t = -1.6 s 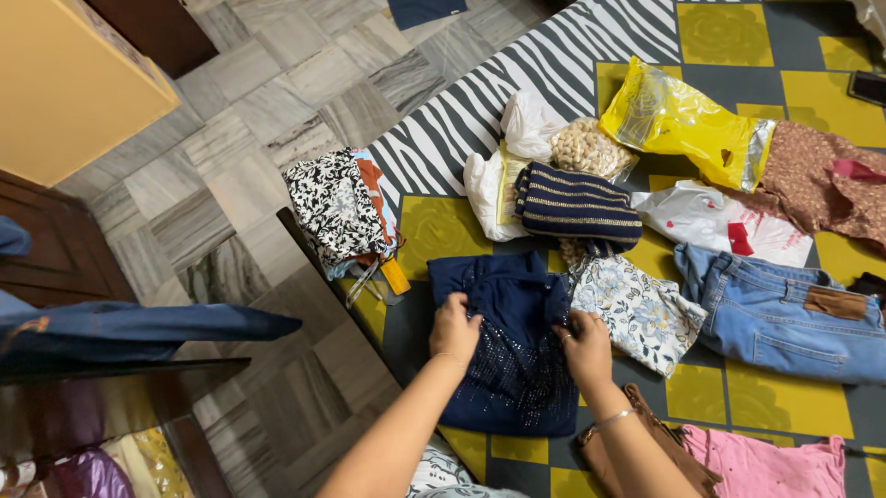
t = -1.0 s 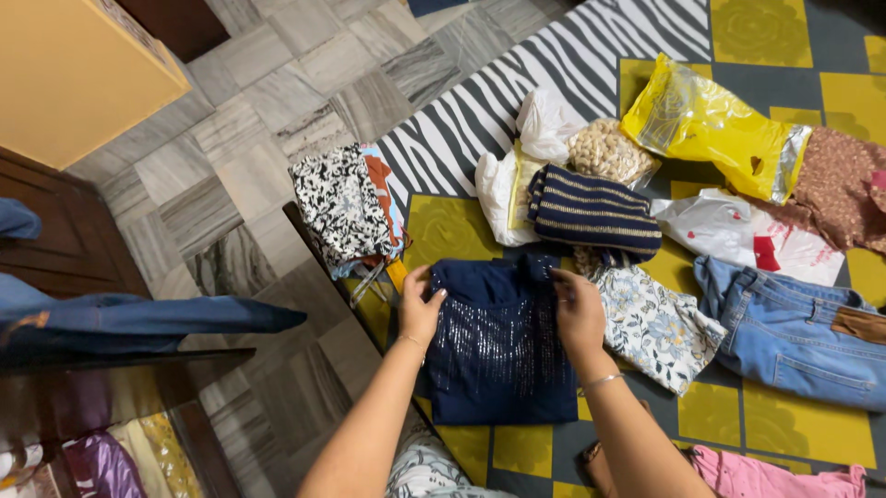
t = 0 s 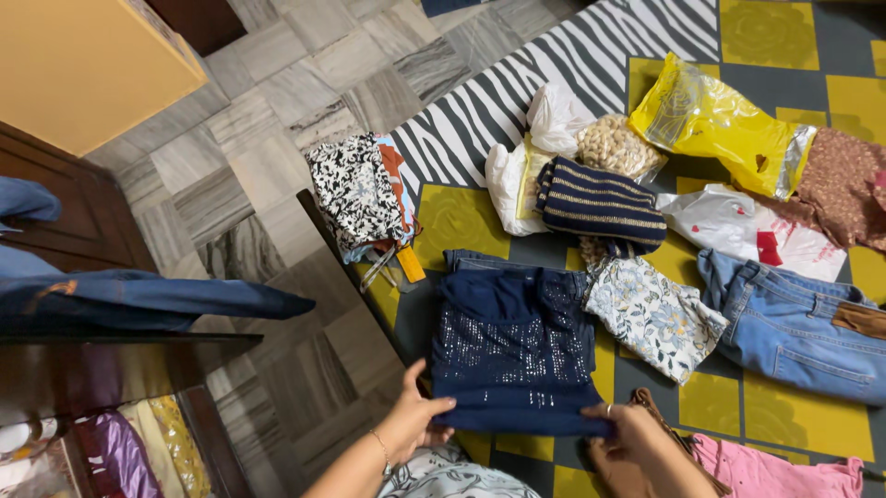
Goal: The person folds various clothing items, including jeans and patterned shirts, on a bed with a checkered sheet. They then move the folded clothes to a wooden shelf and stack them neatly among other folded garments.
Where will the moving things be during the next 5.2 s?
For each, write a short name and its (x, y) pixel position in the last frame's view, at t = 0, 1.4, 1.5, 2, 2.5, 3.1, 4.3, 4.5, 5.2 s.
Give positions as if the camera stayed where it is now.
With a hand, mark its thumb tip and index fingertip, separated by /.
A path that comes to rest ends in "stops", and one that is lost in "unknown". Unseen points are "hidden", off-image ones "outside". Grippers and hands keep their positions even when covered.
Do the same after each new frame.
navy sequined top: (512, 353) (536, 312) (532, 314) (508, 312) (508, 312) (508, 312) (508, 312) hidden hidden
navy and gold striped garment: (599, 206) (599, 206) (599, 206) (599, 206) (591, 184) (478, 291) (503, 317) (507, 324) (512, 324)
black and white floral garment: (354, 192) (354, 192) (354, 192) (354, 192) (354, 192) (354, 192) (354, 192) (354, 192) (373, 210)
left hand: (452, 401)/(433, 369) (481, 305)/(440, 299) (477, 310)/(444, 302) (424, 314)/(406, 302) (467, 298)/(478, 298) (446, 283)/(482, 273) (492, 305)/(485, 266) (492, 324)/(485, 282) (353, 228)/(342, 231)
right hand: (591, 404)/(589, 415) (580, 319)/(600, 332) (578, 318)/(586, 320) (592, 279)/(624, 270) (610, 202)/(613, 176) (554, 267)/(547, 258) (499, 301)/(508, 263) (497, 317)/(500, 281) (457, 254)/(462, 243)

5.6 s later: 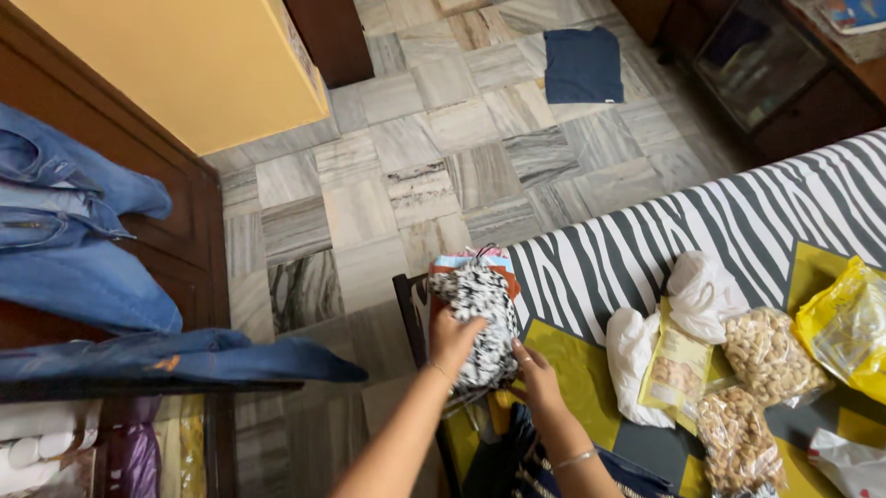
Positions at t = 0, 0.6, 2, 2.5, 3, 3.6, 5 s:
black and white floral garment: (478, 325) (583, 342) hidden outside stops
rust orange garment: (504, 284) (486, 312) (587, 368) stops
light blue garment: (468, 261) (468, 261) (589, 305) (622, 359) (635, 379) stops
folded pink garment: (482, 252) (482, 252) (482, 252) (481, 293) (531, 349) outside outside
left hand: (484, 321)/(481, 308) (476, 307)/(439, 295) (542, 311)/(552, 285) (458, 291)/(437, 290) (488, 336)/(488, 316) (562, 482)/(535, 420) outside/(608, 462)
right hand: (519, 345)/(516, 348) (611, 396)/(662, 398) (602, 338)/(558, 324) (647, 413)/(692, 432) (543, 399)/(542, 389) outside/(707, 496) outside/(632, 469)

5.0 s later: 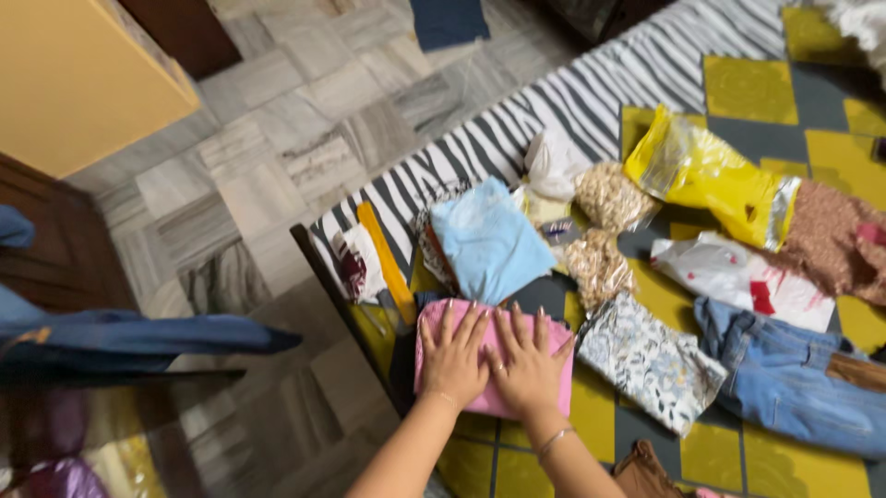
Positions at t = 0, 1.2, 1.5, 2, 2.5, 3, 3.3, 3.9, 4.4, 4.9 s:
light blue garment: (489, 242) (502, 235) (477, 325) (477, 394) (461, 375) (497, 337) (504, 362) (497, 363) (495, 363) (492, 352)
folded pink garment: (494, 360) (502, 460) stops
left hand: (488, 353)/(486, 311) (448, 305)/(479, 288) (431, 299)/(484, 275) (434, 348)/(492, 318) (418, 359)/(475, 326) (442, 337)/(438, 313) (459, 349)/(442, 319) (438, 342)/(416, 319) (485, 348)/(483, 312) (486, 354)/(488, 309)
right hand: (490, 347)/(503, 309) (535, 228)/(539, 204) (551, 333)/(556, 288) (484, 345)/(501, 307) (540, 337)/(527, 340) (550, 345)/(560, 321) (558, 357)/(576, 356) (554, 358)/(573, 352) (489, 350)/(497, 312) (483, 353)/(501, 311)

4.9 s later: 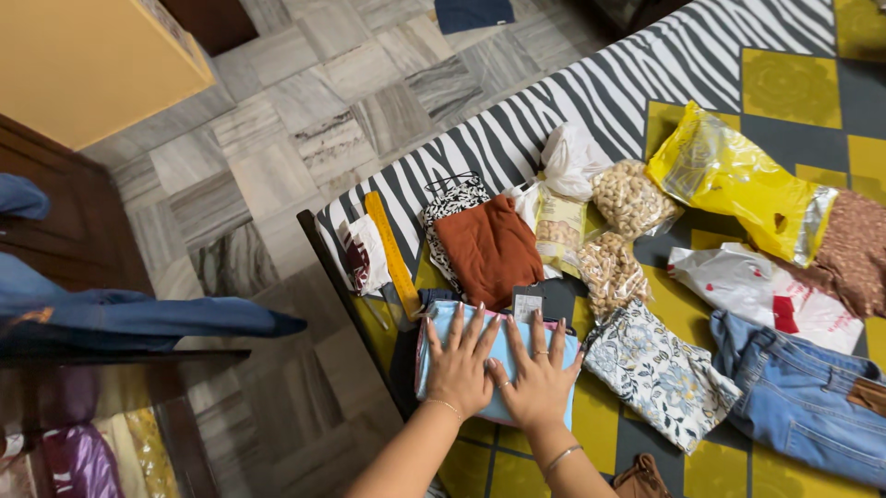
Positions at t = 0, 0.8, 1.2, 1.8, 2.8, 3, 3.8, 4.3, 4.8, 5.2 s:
rust orange garment: (490, 250) (490, 253) (499, 250) (540, 313) (515, 426) (502, 436) (544, 375) (509, 408) (522, 374) (516, 388)
light blue garment: (498, 364) (481, 375) stops
left hand: (492, 362)/(496, 316) (462, 243)/(442, 235) (472, 235)/(465, 239) (435, 295)/(493, 254) (496, 388)/(547, 350) (393, 369)/(500, 339) (408, 339)/(460, 315) (441, 347)/(495, 331) (544, 404)/(528, 318) (462, 341)/(492, 331)
right hand: (489, 361)/(509, 319) (494, 359)/(514, 320) (494, 358)/(512, 319) (590, 333)/(559, 285) (531, 369)/(528, 323) (552, 376)/(529, 335) (634, 312)/(610, 281) (530, 302)/(545, 266) (535, 319)/(549, 295) (597, 335)/(562, 315)

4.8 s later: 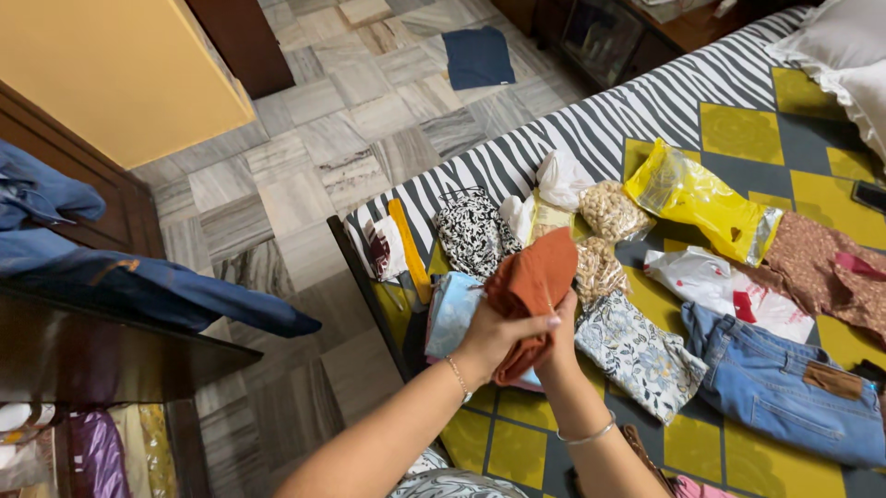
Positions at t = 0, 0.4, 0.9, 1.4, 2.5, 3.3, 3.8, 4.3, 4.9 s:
rust orange garment: (530, 297) (523, 307) (503, 340) (510, 348) (504, 341) stops
left hand: (547, 322)/(535, 266) (484, 280)/(506, 282) (473, 313)/(469, 298) (480, 306)/(472, 295) (464, 294)/(460, 274) (464, 303)/(451, 283) (469, 314)/(442, 296) (476, 310)/(472, 281) (505, 317)/(511, 281)
right hand: (540, 289)/(551, 277) (590, 295)/(562, 288) (544, 332)/(555, 327) (554, 348)/(566, 332) (554, 323)/(566, 312) (566, 329)/(592, 310) (553, 348)/(577, 348) (552, 348)/(558, 317) (512, 314)/(518, 286)

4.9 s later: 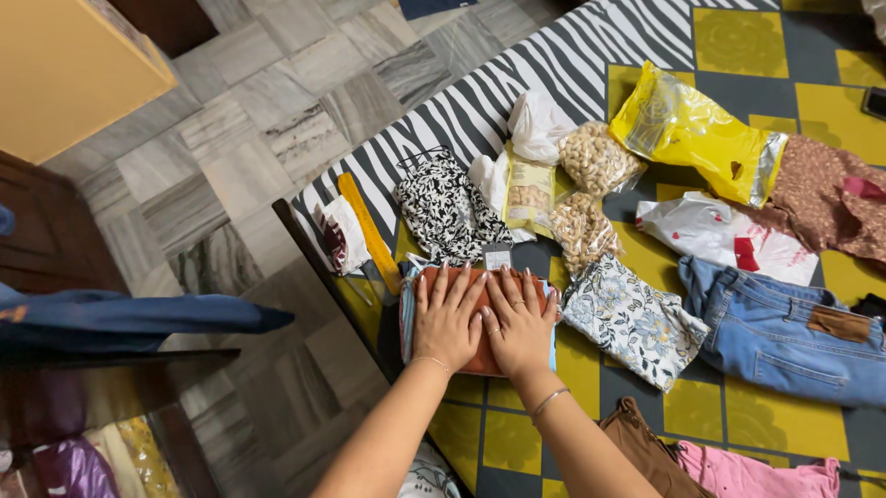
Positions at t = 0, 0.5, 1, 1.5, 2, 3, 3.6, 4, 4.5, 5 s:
black and white floral garment: (448, 208) (448, 208) (446, 216) (453, 223) (463, 228) (458, 222) (510, 255) (503, 281) (492, 297) (486, 307)
rust orange garment: (482, 321) (484, 330) (480, 347) stops
left hand: (479, 315)/(482, 274) (479, 318)/(480, 274) (448, 300)/(454, 285) (422, 212)/(427, 198) (447, 184)/(447, 170) (445, 170)/(431, 160) (411, 207)/(401, 195) (418, 297)/(414, 264) (439, 299)/(422, 291) (434, 284)/(407, 271)
right hand: (487, 309)/(491, 276) (485, 313)/(489, 278) (472, 253)/(475, 238) (492, 242)/(503, 243) (488, 240)/(507, 245) (486, 211)/(502, 216) (524, 238)/(509, 239) (554, 294)/(542, 286) (543, 301)/(546, 294) (543, 310)/(550, 297)

